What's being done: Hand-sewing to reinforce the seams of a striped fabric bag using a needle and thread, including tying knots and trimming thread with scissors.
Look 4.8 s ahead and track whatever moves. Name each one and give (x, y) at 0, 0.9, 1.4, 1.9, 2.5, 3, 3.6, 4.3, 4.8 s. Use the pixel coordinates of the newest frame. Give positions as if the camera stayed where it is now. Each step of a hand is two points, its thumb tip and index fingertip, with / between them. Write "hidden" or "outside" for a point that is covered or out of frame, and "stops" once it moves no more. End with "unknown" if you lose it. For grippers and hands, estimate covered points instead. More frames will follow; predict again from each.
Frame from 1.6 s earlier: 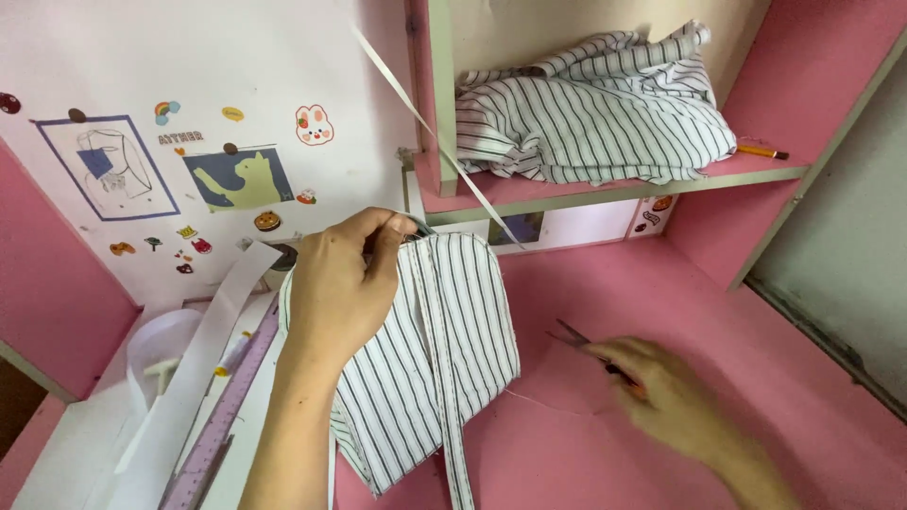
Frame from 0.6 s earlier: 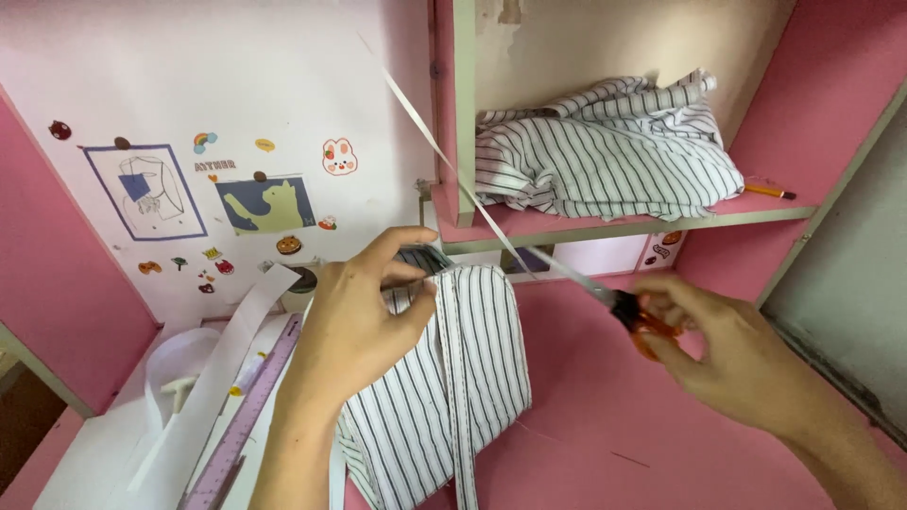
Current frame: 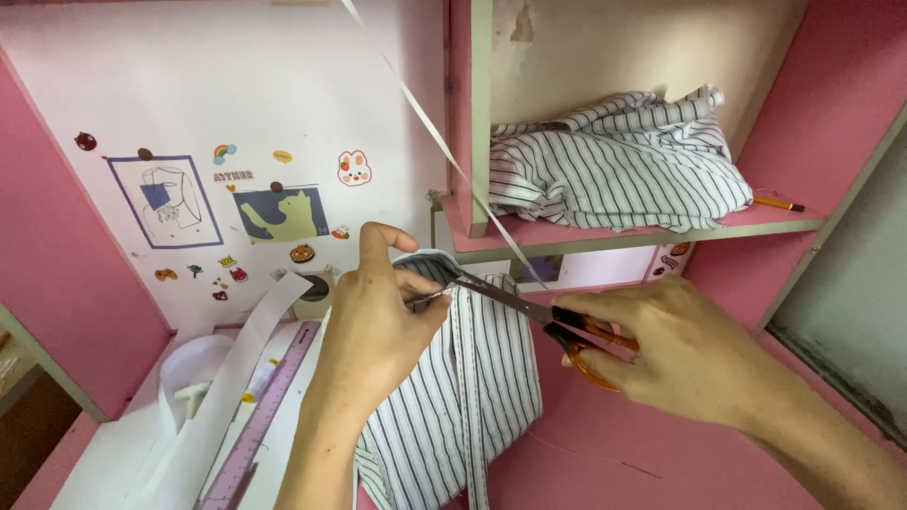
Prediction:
orange-handled scissors: (550, 317) (560, 320) (542, 329) (537, 342) (706, 426) stops
sewing needle: (639, 469) (639, 469) (639, 469) (639, 469) (639, 469) (639, 469) (639, 469) (650, 453) (659, 442)
thin pale pink thread: (567, 450) (567, 450) (567, 450) (567, 450) (567, 450) (567, 450) (567, 450) (567, 450) (603, 432)
left hand: (442, 299)/(412, 257) (435, 299)/(410, 259) (439, 299)/(411, 259) (435, 301)/(411, 257) (476, 300)/(472, 292) (472, 307)/(469, 262) (382, 430)/(366, 366) (410, 467)/(428, 457) (409, 474)/(423, 433)
right hand: (578, 357)/(542, 307) (577, 346)/(550, 299) (562, 371)/(537, 309) (559, 379)/(542, 327) (727, 462)/(718, 432) (658, 458)/(656, 453) (645, 464)/(655, 466) (649, 446)/(625, 445) (654, 450)/(663, 457)

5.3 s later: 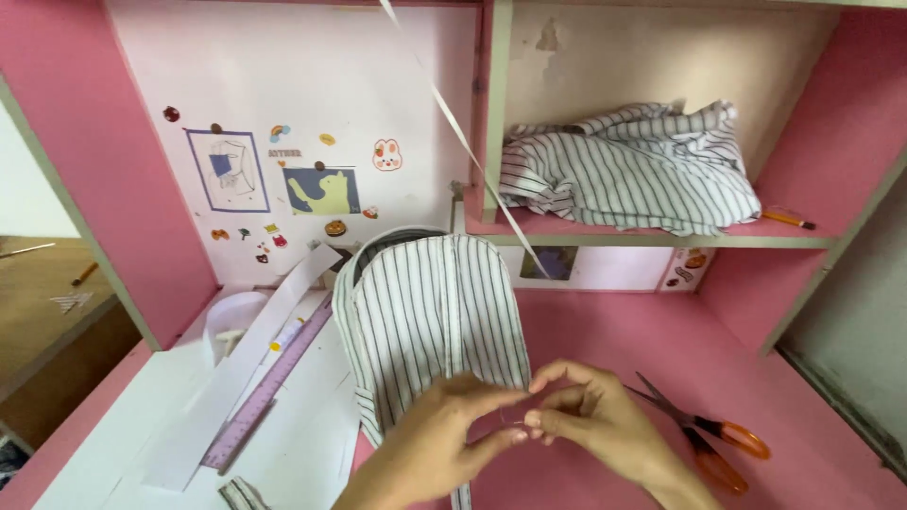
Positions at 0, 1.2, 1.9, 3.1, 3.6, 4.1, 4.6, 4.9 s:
sewing needle: (524, 422) (519, 212) (445, 251) (459, 257) stops
left hand: (525, 433)/(533, 398) (444, 228)/(454, 211) (434, 238)/(444, 240) (448, 250)/(450, 253) (454, 242)/(460, 250) (457, 247)/(462, 251) (441, 240)/(447, 247) (446, 248)/(458, 250)
right hand: (529, 422)/(529, 399) (528, 217)/(523, 208) (450, 261)/(436, 268) (466, 263)/(450, 273) (471, 267)/(471, 283) (469, 272)/(472, 280) (462, 267)/(462, 278) (469, 262)/(464, 273)

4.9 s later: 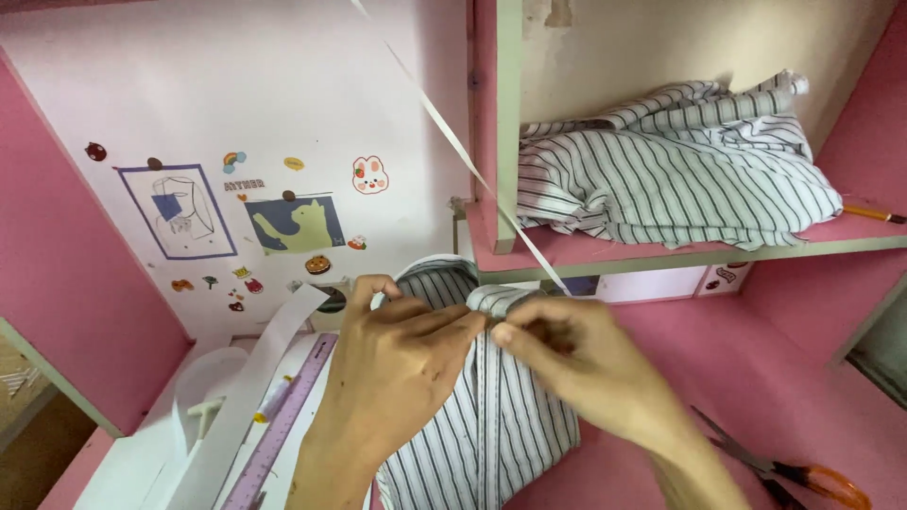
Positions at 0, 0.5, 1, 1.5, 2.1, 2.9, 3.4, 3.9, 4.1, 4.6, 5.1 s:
striped fabric bag: (473, 402) (472, 407) (455, 405) (453, 410) (453, 412) (444, 419) (453, 409) (456, 407) (461, 409) (466, 413) (463, 418)
sewing needle: (492, 326) (513, 314) (673, 260) (500, 361) hidden hidden hidden hidden hidden (497, 324) (488, 330)
thin pale pink thread: hidden hidden (568, 293) hidden hidden hidden hidden (709, 317) (636, 389) hidden hidden
left hand: (467, 322)/(484, 322) (491, 327)/(506, 330) (443, 317)/(453, 320) (439, 316)/(447, 316) (444, 318)/(448, 320) (437, 318)/(442, 312) (434, 322)/(438, 319) (433, 315)/(437, 320) (451, 321)/(455, 329) (458, 326)/(466, 328) (462, 329)/(469, 332)
right hand: (498, 331)/(491, 344) (521, 304)/(510, 314) (681, 243)/(675, 254) (515, 362)/(495, 364) (474, 379)/(478, 348) (481, 457)/(497, 454) (790, 222)/(809, 237) (872, 220)/(888, 230) (703, 256)/(731, 229) (515, 338)/(511, 315) (498, 343)/(496, 328)

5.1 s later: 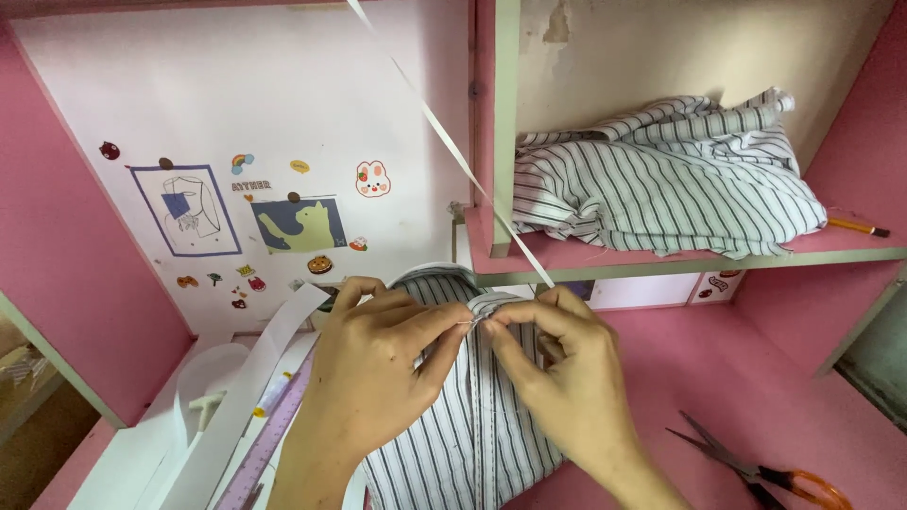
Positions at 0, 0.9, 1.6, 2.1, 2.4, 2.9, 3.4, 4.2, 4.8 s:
striped fabric bag: (456, 402) (447, 398) (433, 396) (434, 399) (436, 402) (445, 404) stops
sewing needle: (482, 322) (499, 371) (513, 426) (512, 398) (541, 353) (599, 319) (593, 321) (591, 319) hidden
thin pale pink thread: hidden (541, 420) (552, 461) (547, 435) (565, 396) (613, 366) (609, 371) (605, 365) hidden
left hand: (457, 319)/(464, 322) (430, 306)/(436, 316) (397, 290)/(405, 301) (397, 296)/(401, 314) (413, 303)/(419, 300) (447, 308)/(450, 296) (439, 311)/(448, 314) (470, 320)/(464, 321) (446, 336)/(468, 286)
right hand: (491, 334)/(490, 321) (499, 379)/(503, 394) (527, 428)/(534, 452) (525, 394)/(530, 414) (554, 356)/(548, 370) (615, 325)/(607, 334) (603, 329)/(599, 339) (600, 331)/(598, 341) (501, 339)/(501, 324)

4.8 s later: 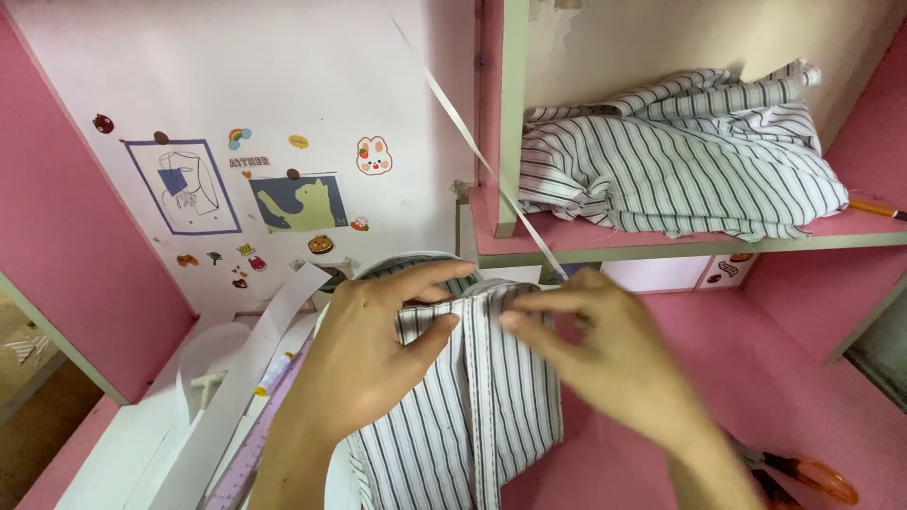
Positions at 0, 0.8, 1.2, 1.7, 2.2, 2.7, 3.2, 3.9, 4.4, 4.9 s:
thin pale pink thread: hidden hidden (613, 449) outside (638, 499) outside outside outside outside outside
left hand: (449, 317)/(472, 266) (449, 297)/(450, 252) (365, 275)/(362, 233) outside outside outside outside outside outside outside
right hand: (506, 321)/(506, 306) (492, 324)/(492, 332) (609, 340)/(583, 312) (661, 458)/(645, 440) (700, 479)/(690, 431) (608, 439)/(596, 437) outside outside outside outside

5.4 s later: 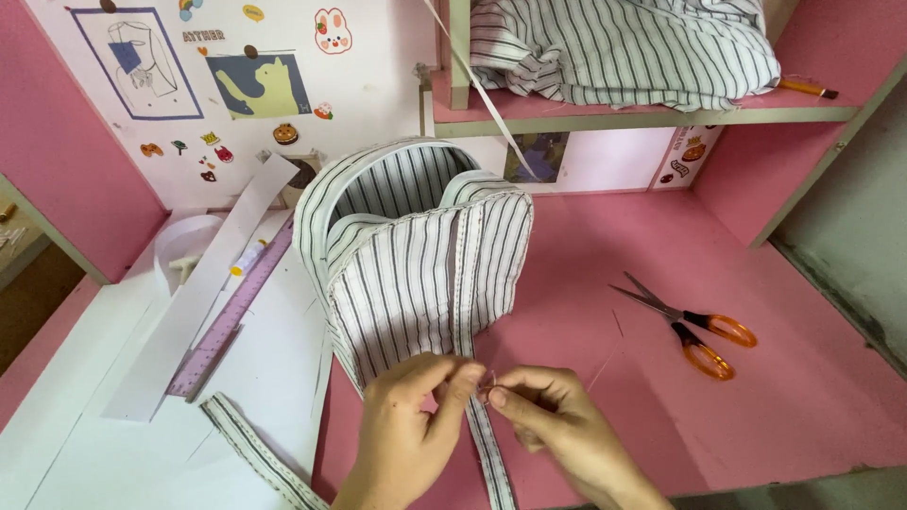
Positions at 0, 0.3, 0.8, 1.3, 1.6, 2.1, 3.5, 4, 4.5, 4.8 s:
thin pale pink thread: (488, 382) (492, 380) (500, 390) (499, 400) (499, 392) (508, 382) (504, 370) (527, 360) (564, 394) (566, 409)
left hand: (476, 371)/(473, 380) (488, 396)/(493, 390) (487, 407)/(499, 383) (490, 401)/(494, 386) (483, 389)/(486, 393) (492, 378)/(493, 384) (487, 357)/(491, 354) (568, 421)/(571, 406) (564, 428)/(552, 438) (563, 436)/(552, 442)
right hand: (491, 397)/(484, 404) (494, 389)/(489, 398) (491, 400)/(481, 404) (499, 411)/(489, 403) (506, 397)/(496, 399) (520, 389)/(510, 378) (525, 384)/(516, 383) (548, 369)/(538, 363) (577, 350)/(568, 356) (579, 350)/(571, 352)

